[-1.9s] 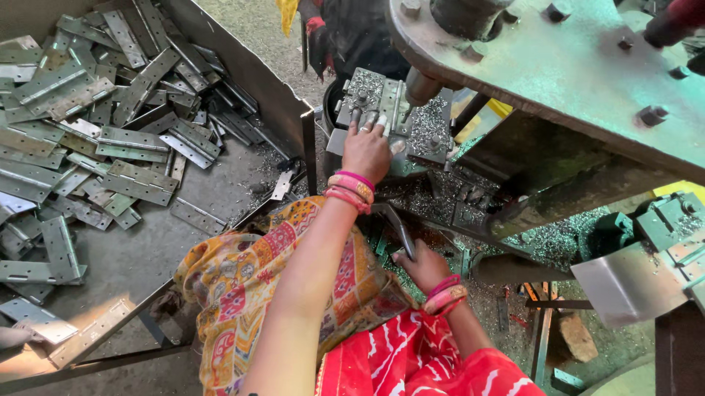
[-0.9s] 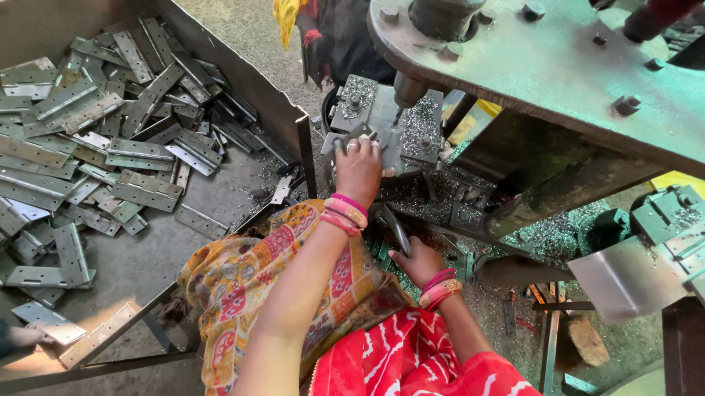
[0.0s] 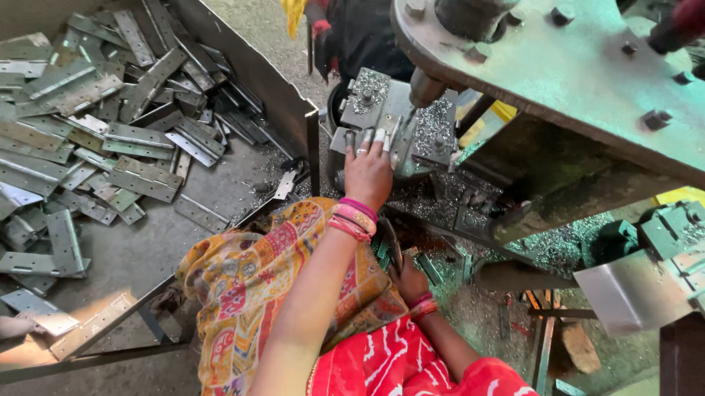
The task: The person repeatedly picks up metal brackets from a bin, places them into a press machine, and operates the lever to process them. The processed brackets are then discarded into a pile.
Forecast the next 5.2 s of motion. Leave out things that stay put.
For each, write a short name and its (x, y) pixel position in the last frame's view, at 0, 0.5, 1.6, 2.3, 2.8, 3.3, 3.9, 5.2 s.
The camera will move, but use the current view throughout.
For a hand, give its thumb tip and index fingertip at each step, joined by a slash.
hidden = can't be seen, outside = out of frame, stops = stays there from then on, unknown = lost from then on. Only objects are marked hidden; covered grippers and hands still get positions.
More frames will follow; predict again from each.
steel hinge bracket: (388, 141) (392, 123) (395, 109) (407, 98) (401, 92) stops
steel hinge bracket: (202, 213) (202, 213) (202, 213) (202, 213) (202, 213) (199, 198) (229, 186) (390, 152)
bent metal press lever: (394, 242) (397, 240) (401, 228) (403, 238) (408, 208) (408, 218) (409, 217) (401, 226)
left hand: (387, 158)/(383, 152) (390, 145)/(386, 139) (393, 142)/(390, 137) (397, 132)/(394, 132) (309, 162)/(298, 156) (202, 199)/(189, 192) (223, 185)/(216, 178) (396, 178)/(384, 166)
right hand: (388, 262)/(402, 257) (391, 262)/(405, 258) (396, 256)/(408, 252) (394, 261)/(409, 256) (412, 247)/(431, 251) (409, 252)/(426, 253) (408, 253)/(423, 253) (395, 249)/(417, 248)

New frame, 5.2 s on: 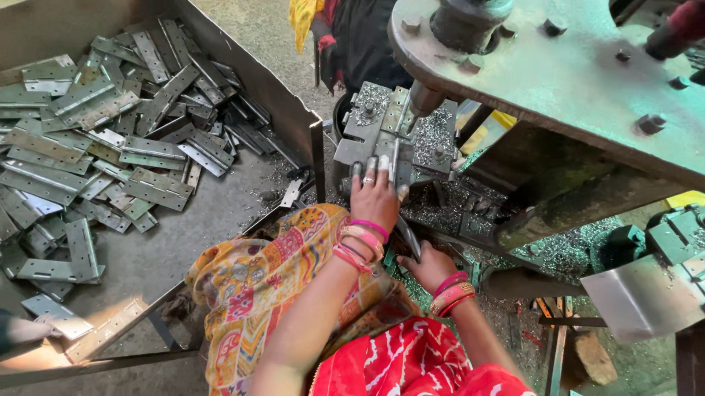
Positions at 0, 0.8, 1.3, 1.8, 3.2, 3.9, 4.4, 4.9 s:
steel hinge bracket: (392, 161) (396, 125) (398, 131) (396, 114) (400, 172) (379, 145) (394, 145) (398, 132)
bent metal press lever: (405, 233) (408, 231) (405, 238) (398, 245) (401, 235) (404, 235) (397, 246) (405, 234)
left hand: (399, 185)/(387, 174) (400, 154)/(388, 151) (394, 162)/(387, 157) (394, 155)/(390, 155) (397, 180)/(397, 169) (378, 167)/(367, 151) (391, 169)/(385, 160) (392, 156)/(388, 156)
right hand: (399, 256)/(421, 256) (406, 265)/(422, 262) (404, 265)/(421, 261) (393, 270)/(409, 258) (395, 261)/(414, 261) (397, 260)/(414, 261) (393, 266)/(408, 262) (402, 266)/(419, 264)

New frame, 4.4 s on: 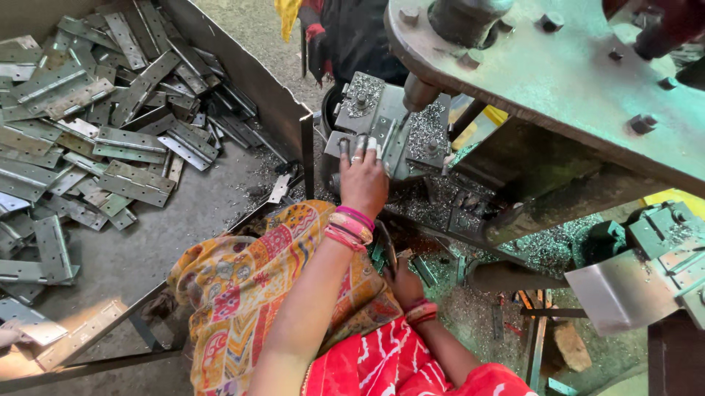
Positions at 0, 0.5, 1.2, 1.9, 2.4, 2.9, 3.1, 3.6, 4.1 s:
steel hinge bracket: (387, 144) (391, 131) (390, 116) (391, 107) stops
steel hinge bracket: (188, 144) (188, 144) (188, 144) (188, 144) (188, 144) (184, 138) (193, 141) (212, 142) (377, 159)
bent metal press lever: (389, 244) (397, 233) (396, 227) (393, 236) (398, 229) (405, 226) (415, 231) (399, 232) (391, 234)
left hand: (384, 168)/(377, 159) (385, 155)/(381, 155) (382, 156)/(379, 155) (384, 141)/(380, 140) (338, 163)/(329, 150) (207, 160)/(191, 159) (203, 159)/(186, 155) (229, 160)/(213, 150) (367, 180)/(346, 163)
right hand: (385, 265)/(399, 260) (394, 265)/(410, 262) (395, 260)/(410, 257) (390, 263)/(404, 256) (395, 264)/(408, 258) (406, 261)/(418, 257) (414, 267)/(427, 266) (396, 261)/(411, 259) (384, 260)/(403, 258)

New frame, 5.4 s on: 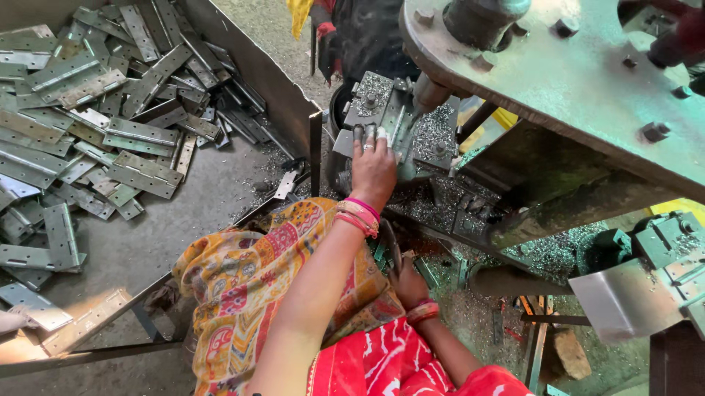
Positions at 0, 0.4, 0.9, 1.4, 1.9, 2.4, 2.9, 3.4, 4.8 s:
steel hinge bracket: (398, 126) (402, 129) (400, 121) (407, 106) (393, 165) (386, 144) (380, 156) (395, 141) (399, 119)
left hand: (390, 156)/(385, 149) (398, 161)/(389, 156) (393, 157)/(390, 152) (392, 138)/(391, 136) (386, 192)/(384, 179) (399, 159)/(399, 149) (383, 178)/(372, 159) (387, 171)/(383, 161) (394, 157)/(387, 151)

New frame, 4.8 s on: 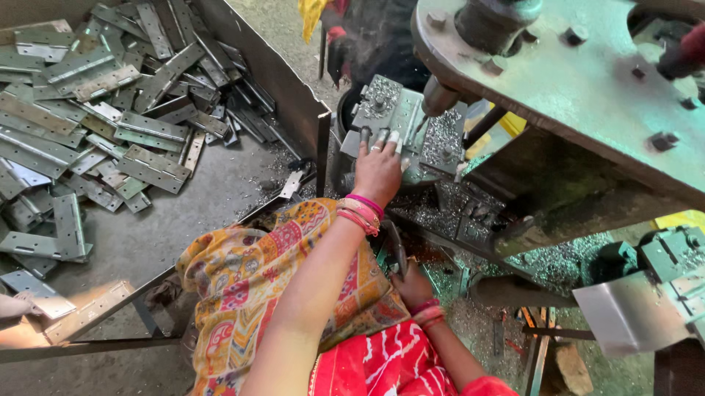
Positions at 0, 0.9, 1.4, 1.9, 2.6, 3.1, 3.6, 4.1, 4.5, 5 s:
steel hinge bracket: (411, 120) (417, 103) (417, 103) (417, 103) (417, 103) (417, 103) (417, 103) (417, 103) hidden hidden
steel hinge bracket: (154, 169) (154, 169) (153, 163) (204, 183) (403, 151) (404, 147) (405, 142) (408, 132) (408, 133) (409, 120)
bent metal press lever: (398, 244) (413, 224) (424, 231) (413, 228) (400, 237) (397, 246) (401, 236) (407, 231) (396, 245) (395, 249)
left hand: (404, 158)/(397, 151) (238, 173)/(218, 160) (176, 174)/(152, 174) (196, 184)/(189, 179) (401, 182)/(407, 160) (393, 171)/(390, 164) (392, 174)/(390, 166) (403, 162)/(394, 151) (400, 165)/(393, 154) (405, 153)/(399, 146)
right hand: (389, 269)/(402, 263) (414, 262)/(428, 264) (419, 266)/(434, 262) (408, 259)/(424, 254) (394, 265)/(410, 262) (392, 269)/(405, 265) (395, 263)/(408, 259) (400, 266)/(415, 265) (387, 269)/(402, 263) (386, 268)/(401, 262)

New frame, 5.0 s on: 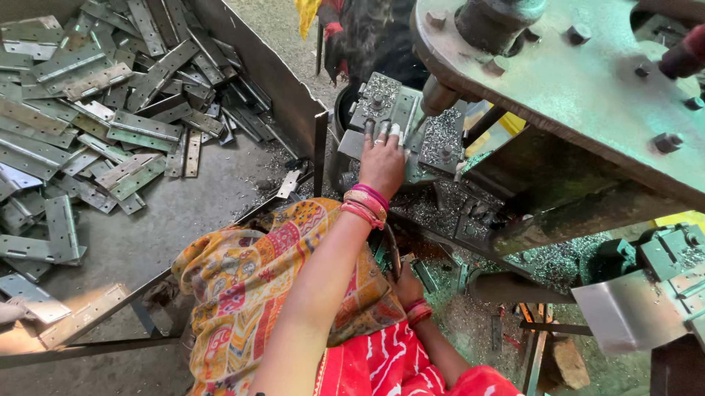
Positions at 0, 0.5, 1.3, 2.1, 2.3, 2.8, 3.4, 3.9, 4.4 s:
steel hinge bracket: (407, 118) (415, 106) (398, 175) (385, 150) (400, 145) (403, 147) (405, 132) (410, 117) (414, 106)
bent metal press lever: (393, 249) (397, 243) (403, 239) (399, 239) (399, 235) (400, 243) (400, 243) (395, 244) (394, 246)
left hand: (402, 152)/(397, 144) (402, 135)/(401, 132) (391, 192)/(390, 181) (396, 172)/(379, 152) (399, 168)/(391, 158) (397, 166)/(391, 157) (397, 166)/(390, 159) (398, 165)/(394, 158) (411, 146)/(406, 141)

